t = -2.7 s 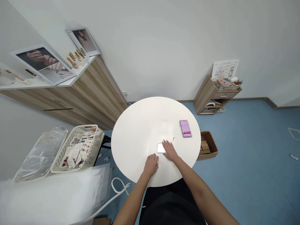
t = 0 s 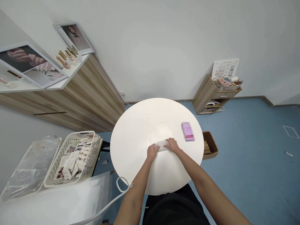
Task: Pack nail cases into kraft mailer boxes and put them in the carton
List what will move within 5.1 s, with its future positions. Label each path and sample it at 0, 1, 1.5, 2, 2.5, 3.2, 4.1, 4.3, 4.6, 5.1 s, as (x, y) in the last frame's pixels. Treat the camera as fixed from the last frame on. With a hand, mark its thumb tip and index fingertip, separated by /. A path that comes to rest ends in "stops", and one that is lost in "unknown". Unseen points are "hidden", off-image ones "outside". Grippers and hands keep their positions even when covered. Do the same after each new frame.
white foam wrap sheet: (160, 139) (164, 149) (163, 151) (159, 154) (161, 153) (165, 152) (164, 146) (165, 146) (163, 147) (163, 148)
small nail case: (162, 146) (165, 158) (165, 157) (159, 160) (161, 160) (168, 161) (165, 150) (165, 148) (164, 148) (163, 149)
left hand: (159, 146)/(158, 148) (163, 163)/(164, 154) (166, 168)/(167, 157) (152, 166)/(147, 159) (158, 160)/(158, 162) (167, 167)/(169, 159) (161, 155)/(165, 149) (160, 147)/(164, 141) (160, 146)/(161, 141) (151, 165)/(151, 157)
right hand: (164, 145)/(165, 142) (168, 161)/(167, 152) (174, 157)/(173, 157) (168, 168)/(165, 165) (168, 171)/(165, 165) (175, 165)/(168, 162) (172, 155)/(166, 149) (171, 153)/(167, 142) (170, 156)/(164, 147) (167, 154)/(163, 148)

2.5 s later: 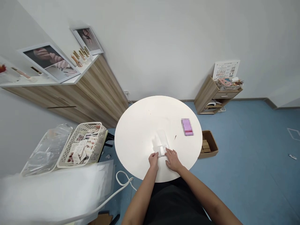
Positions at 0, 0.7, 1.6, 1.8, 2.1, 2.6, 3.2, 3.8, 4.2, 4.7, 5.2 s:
white foam wrap sheet: (160, 145) (164, 144) (164, 139) (165, 139) (163, 140) (163, 141) (163, 144) stops
small nail case: (161, 151) (167, 152) (165, 142) (165, 140) (163, 141) (163, 141) hidden hidden hidden hidden hidden
left hand: (158, 151)/(158, 153) (166, 158)/(168, 150) (160, 146)/(165, 141) (160, 139)/(164, 134) (160, 139)/(161, 134) (151, 155)/(151, 147) outside outside outside outside outside
right hand: (167, 161)/(165, 156) (174, 156)/(167, 152) (171, 147)/(166, 141) (170, 145)/(167, 135) (169, 148)/(164, 140) (166, 145)/(162, 140) (105, 204)/(97, 203) outside outside outside outside

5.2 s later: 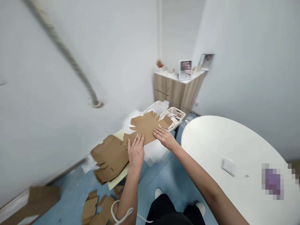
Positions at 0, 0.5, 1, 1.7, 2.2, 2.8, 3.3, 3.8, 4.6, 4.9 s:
white foam wrap sheet: (229, 166) (229, 166) (228, 164) (228, 161) (237, 173) (254, 186) stops
kraft mailer box: (146, 127) (265, 144) (256, 161) (214, 139) (220, 144) (235, 155) (235, 160) (236, 158) stops
left hand: (140, 146)/(145, 135) (232, 153)/(240, 148) (228, 164)/(235, 164) (202, 150)/(206, 150) (207, 155)/(212, 155) (215, 167)/(222, 169) (217, 169)/(221, 172) (219, 169)/(226, 171) (221, 167)/(233, 164) (219, 168)/(231, 157)
right hand: (157, 137)/(152, 134) (264, 163)/(252, 153) (251, 180)/(242, 170) (226, 162)/(231, 155) (235, 176)/(240, 170) (232, 180)/(232, 173) (229, 180)/(225, 180) (242, 168)/(242, 165) (239, 163)/(237, 162) (242, 164)/(239, 163)

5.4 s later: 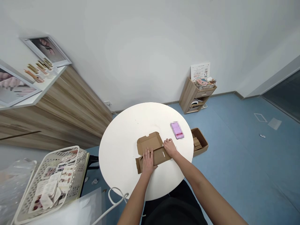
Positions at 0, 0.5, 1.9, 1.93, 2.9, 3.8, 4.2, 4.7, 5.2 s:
kraft mailer box: (151, 152) (152, 151) (158, 161) (158, 161) (155, 163) (158, 158) stops
left hand: (155, 166)/(153, 149) (155, 164)/(153, 148) (156, 177)/(157, 158) (156, 177)/(157, 158) (160, 184)/(157, 161) (156, 176)/(160, 157) (155, 171)/(159, 157) (146, 159)/(146, 160) (144, 162)/(144, 160)
right hand: (166, 146)/(165, 146) (167, 148)/(164, 147) (181, 170)/(176, 172) (180, 170)/(175, 172) (168, 170)/(169, 170) (162, 178)/(165, 159) (159, 178)/(161, 157) stops

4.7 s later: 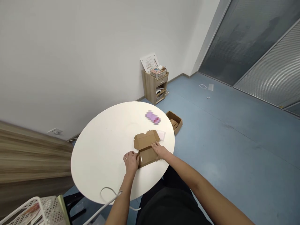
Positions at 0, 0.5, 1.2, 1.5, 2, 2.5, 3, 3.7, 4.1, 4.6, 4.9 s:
white foam wrap sheet: (161, 135) (161, 135) (161, 135) (161, 135) (161, 135) (161, 135) (161, 135) (161, 135) (157, 135) (165, 141) (166, 134)
kraft mailer box: (147, 148) (147, 148) (148, 148) (147, 148) (147, 148) (148, 147) (147, 147) (143, 144) (139, 143) (147, 140) (151, 139)
left hand: (137, 156)/(138, 157) (137, 158)/(136, 158) (143, 160)/(144, 162) (139, 161)/(137, 159) (134, 163)/(132, 159) (143, 157)/(142, 156) (139, 156)/(140, 156) (151, 157)/(142, 146) (146, 153)/(136, 143) (152, 153)/(144, 140) (156, 152)/(148, 139)
right hand: (157, 163)/(150, 145) (157, 164)/(150, 145) (156, 163)/(150, 145) (157, 164)/(150, 145) (157, 164)/(150, 145) (156, 163)/(150, 145) (156, 165)/(149, 145) (152, 157)/(148, 142) (158, 140)/(158, 130) (166, 139)/(168, 139) (168, 133)/(169, 133)

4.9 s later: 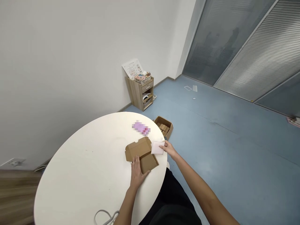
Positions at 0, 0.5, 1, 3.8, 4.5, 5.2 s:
white foam wrap sheet: (157, 148) (148, 163) (149, 165) hidden hidden hidden
kraft mailer box: (142, 155) (143, 153) (145, 155) (148, 161) stops
left hand: (149, 169)/(139, 157) (150, 167)/(144, 155) (152, 170)/(147, 159) (137, 160)/(138, 161) (136, 162)/(137, 158) (136, 170)/(137, 161)
right hand: (160, 146)/(161, 145) (148, 163)/(149, 158) (155, 148)/(158, 146) (156, 154)/(155, 155) (155, 155)/(154, 153) (158, 161)/(153, 152)

